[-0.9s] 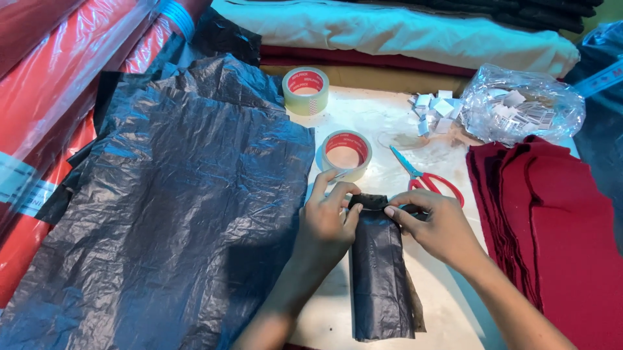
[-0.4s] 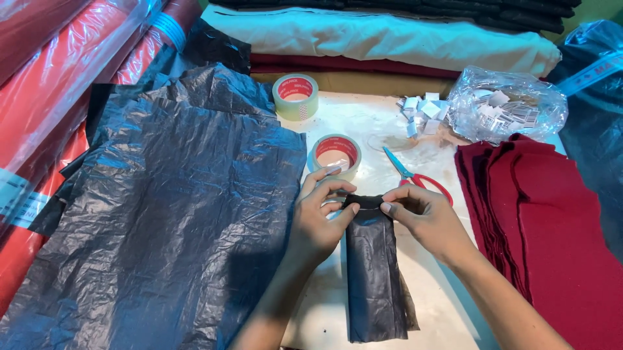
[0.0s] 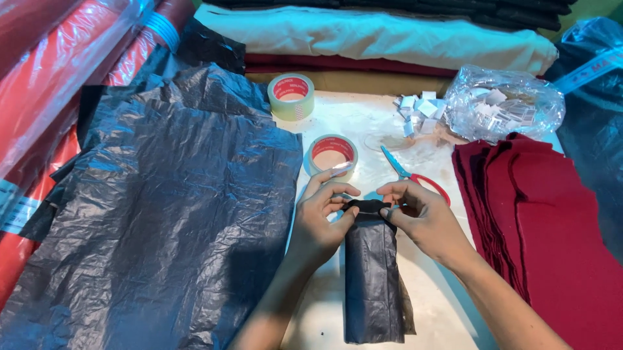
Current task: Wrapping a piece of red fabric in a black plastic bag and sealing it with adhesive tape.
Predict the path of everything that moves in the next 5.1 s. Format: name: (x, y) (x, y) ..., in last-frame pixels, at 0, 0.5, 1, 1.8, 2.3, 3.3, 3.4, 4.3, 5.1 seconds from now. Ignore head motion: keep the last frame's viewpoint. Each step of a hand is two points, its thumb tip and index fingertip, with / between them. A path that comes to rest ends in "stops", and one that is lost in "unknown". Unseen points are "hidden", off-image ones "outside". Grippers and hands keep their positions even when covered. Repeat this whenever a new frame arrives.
small strip of clear tape: (341, 169) (345, 180) (357, 198) (376, 207) (379, 217) (367, 221) (366, 225) stops
left hand: (356, 208)/(358, 193) (354, 213)/(364, 204) (363, 222)/(367, 217) (359, 232)/(373, 233) (358, 243)/(375, 241) (354, 248)/(372, 233) (354, 249)/(372, 237) (352, 250)/(379, 240) (364, 237)/(357, 201)
right hand: (385, 216)/(378, 195) (379, 218)/(373, 212) (379, 229)/(374, 224) (386, 204)/(380, 211) (393, 203)/(389, 211) (375, 217)/(376, 222) (374, 219)/(374, 224) (385, 225)/(381, 224) (385, 259)/(397, 260)

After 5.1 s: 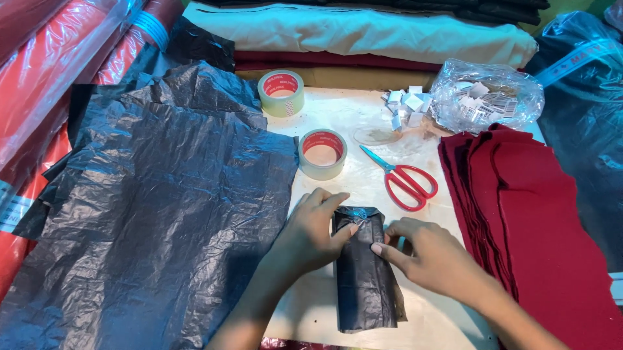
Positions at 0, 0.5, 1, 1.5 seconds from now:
black plastic-wrapped package: (365, 269) (358, 234) (356, 206) (370, 233)
left hand: (354, 227)/(347, 193) (337, 218)/(342, 214) (323, 230)/(325, 212) (351, 250)/(359, 235)
right hand: (374, 248)/(387, 249) (364, 218)/(351, 206) (398, 198)/(397, 181) (397, 203)/(392, 195)

